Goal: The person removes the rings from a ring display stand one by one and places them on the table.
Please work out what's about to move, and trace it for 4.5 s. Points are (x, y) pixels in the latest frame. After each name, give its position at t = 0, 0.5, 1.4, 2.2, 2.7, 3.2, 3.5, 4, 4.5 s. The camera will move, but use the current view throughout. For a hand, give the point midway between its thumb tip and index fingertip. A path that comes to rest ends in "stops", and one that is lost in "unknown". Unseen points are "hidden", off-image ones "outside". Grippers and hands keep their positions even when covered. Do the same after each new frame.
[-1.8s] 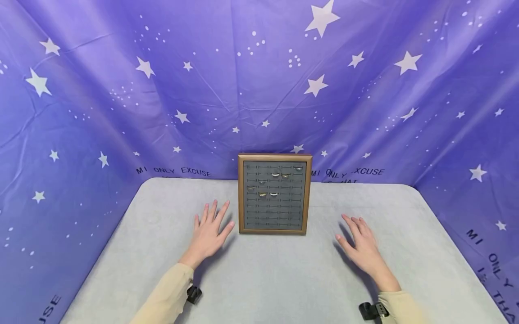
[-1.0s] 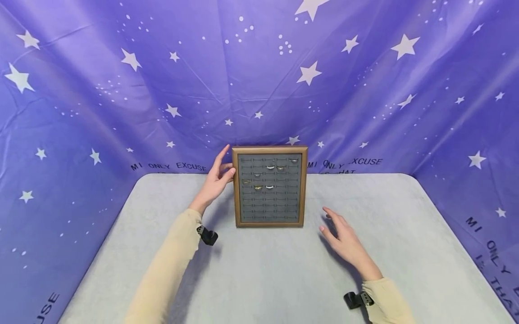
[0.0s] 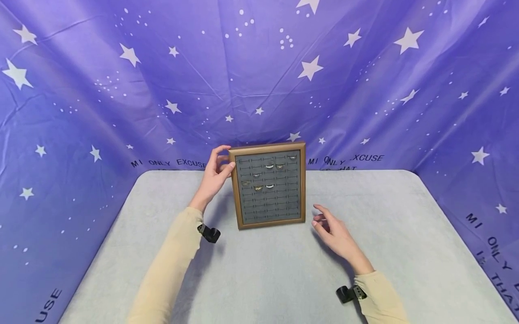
thin silver ring: (293, 157) (293, 157) (293, 157) (293, 157) (290, 158) (291, 157) (293, 158) (297, 161) (301, 168)
right hand: (318, 216) (315, 214) (310, 187) (297, 158) (295, 158) (297, 159) (298, 159) (302, 162) (305, 169)

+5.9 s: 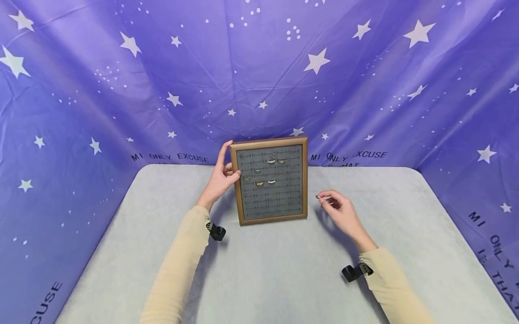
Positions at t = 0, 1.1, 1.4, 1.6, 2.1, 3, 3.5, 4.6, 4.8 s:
thin silver ring: (318, 197) (325, 214) stops
right hand: (323, 200) (331, 218) (332, 213) (332, 213) (332, 210) (312, 209) (309, 206) (295, 175) (293, 168)

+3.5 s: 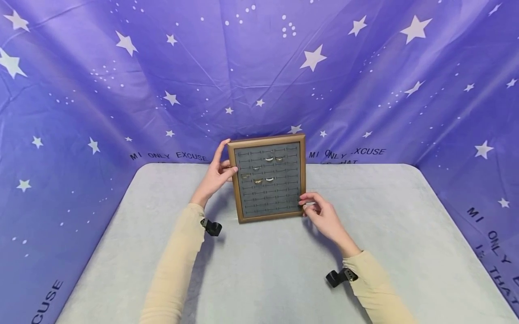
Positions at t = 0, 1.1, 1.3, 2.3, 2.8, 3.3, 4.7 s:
gold ring: (279, 159) (279, 159) (279, 159) (280, 161) (281, 162) (290, 160) (316, 183)
right hand: (307, 203) (293, 173) (291, 166) (285, 164) (286, 162) (296, 162) (323, 185)

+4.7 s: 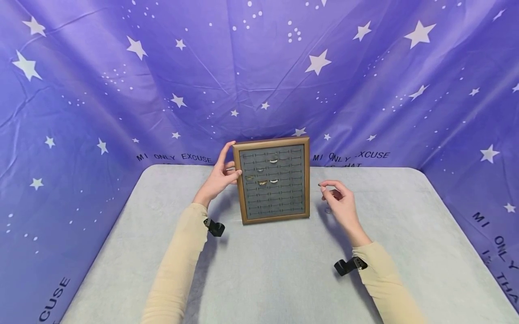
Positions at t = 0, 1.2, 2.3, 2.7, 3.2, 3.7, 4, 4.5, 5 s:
gold ring: (320, 185) (337, 200) (343, 209) (343, 210) hidden hidden hidden hidden hidden
right hand: (327, 187) (344, 202) (349, 211) (349, 211) (344, 205) (327, 199) (319, 193) (302, 183) (290, 168)

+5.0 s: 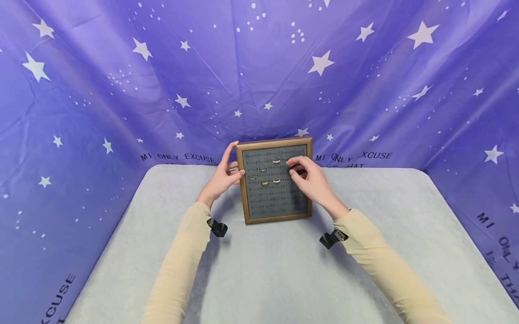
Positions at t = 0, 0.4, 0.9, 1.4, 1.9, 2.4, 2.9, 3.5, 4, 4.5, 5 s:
bright silver ring: (277, 162) (277, 162) (277, 162) (275, 164) (276, 166) (277, 170) (287, 181) (301, 191) (309, 200) (318, 206) (315, 237)
right hand: (293, 168) (284, 162) (280, 165) (279, 165) (280, 167) (281, 171) (289, 182) (305, 193) (312, 202) (321, 208) (327, 216)

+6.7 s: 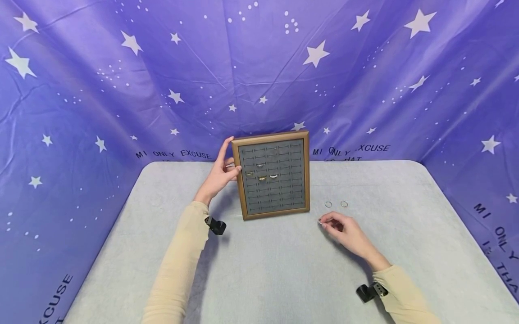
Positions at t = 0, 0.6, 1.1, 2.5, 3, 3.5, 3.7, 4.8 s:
bright silver ring: (320, 221) (339, 209) (351, 206) (359, 204) stops
right hand: (327, 225) (346, 214) (358, 208) (366, 205) (363, 202) (346, 205) (338, 205) (285, 175)

